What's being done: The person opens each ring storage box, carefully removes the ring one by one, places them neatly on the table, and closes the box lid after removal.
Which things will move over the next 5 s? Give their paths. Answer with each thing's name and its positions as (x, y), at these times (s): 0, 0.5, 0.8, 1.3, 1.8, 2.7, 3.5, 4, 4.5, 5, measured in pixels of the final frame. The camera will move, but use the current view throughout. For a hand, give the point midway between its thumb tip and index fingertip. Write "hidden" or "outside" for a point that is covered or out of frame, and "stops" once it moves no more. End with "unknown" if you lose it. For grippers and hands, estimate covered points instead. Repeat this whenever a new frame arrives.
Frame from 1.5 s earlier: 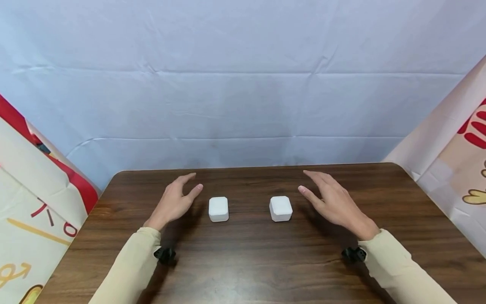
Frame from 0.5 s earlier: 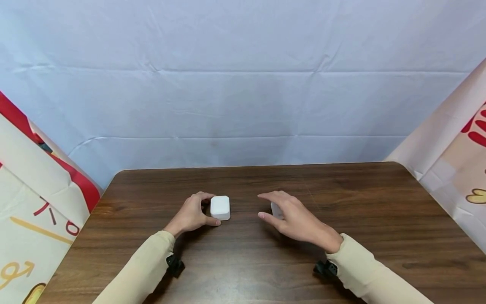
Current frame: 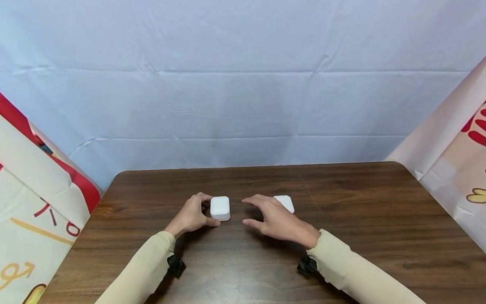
right hand: (248, 210) (237, 210) (234, 208) (229, 206) (228, 206) (228, 206) (228, 204) (228, 200) (230, 195) (230, 194)

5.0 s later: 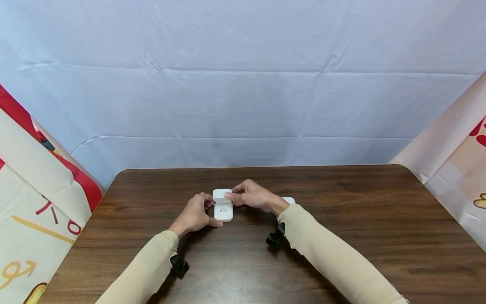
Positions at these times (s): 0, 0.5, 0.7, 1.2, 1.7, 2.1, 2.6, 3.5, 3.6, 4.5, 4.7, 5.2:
silver ring: (223, 209) (223, 209) (223, 209) (223, 209) (223, 209) (223, 209) (223, 209) (224, 209) (225, 208) (232, 219) (232, 233) (234, 245)
right hand: (232, 194) (234, 192) (236, 194) (237, 207) (232, 210) (231, 209) (230, 210) (231, 209) (232, 209) (239, 222) (241, 233) (243, 243)

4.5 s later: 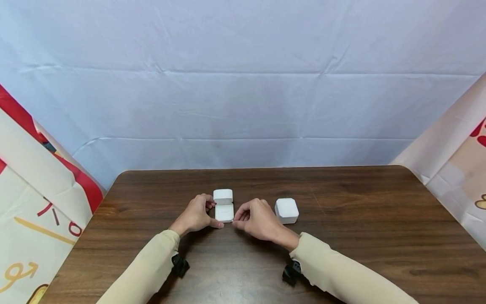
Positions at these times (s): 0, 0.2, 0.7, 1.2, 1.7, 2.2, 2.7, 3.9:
silver ring: (233, 220) (233, 234) (235, 246) stops
right hand: (240, 223) (242, 234) (244, 244) (245, 244) (245, 239) (243, 219) (242, 198) unknown

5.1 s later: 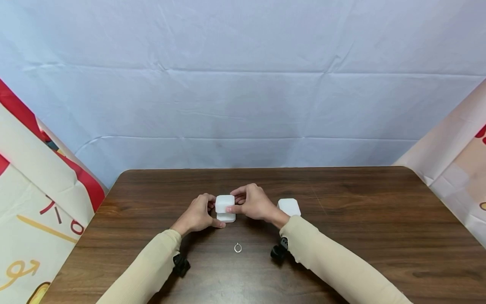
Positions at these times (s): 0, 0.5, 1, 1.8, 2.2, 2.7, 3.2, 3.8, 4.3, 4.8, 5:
left hand: (228, 215) (228, 214) (228, 214) (228, 213) (228, 213) (230, 209) (253, 199) (283, 210) (289, 215) stops
right hand: (234, 202) (234, 205) (234, 207) (234, 208) (237, 207) (247, 205) (274, 200) (301, 202) (299, 208) stops

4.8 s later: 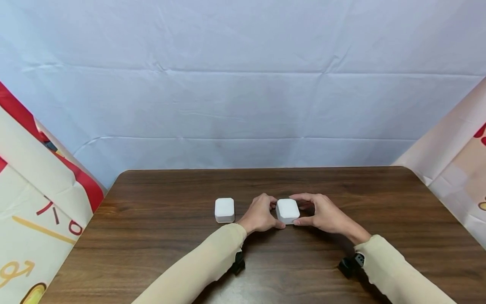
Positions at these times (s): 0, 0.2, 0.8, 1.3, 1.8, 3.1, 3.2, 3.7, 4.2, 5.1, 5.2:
right hand: (297, 210) (297, 210) (296, 208) (295, 208) (296, 206) (296, 198) (296, 198) (298, 195) (304, 197) (301, 213) (300, 213)

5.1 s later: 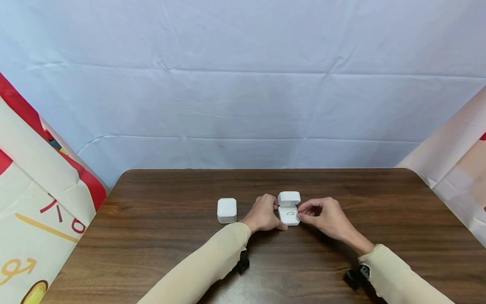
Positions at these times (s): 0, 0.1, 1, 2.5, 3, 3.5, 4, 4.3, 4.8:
silver ring: (291, 214) (291, 214) (291, 214) (300, 217) (313, 237) (316, 244) stops
right hand: (303, 214) (303, 214) (299, 214) (309, 217) (322, 236) (326, 240) (323, 236) (317, 226) (313, 201)

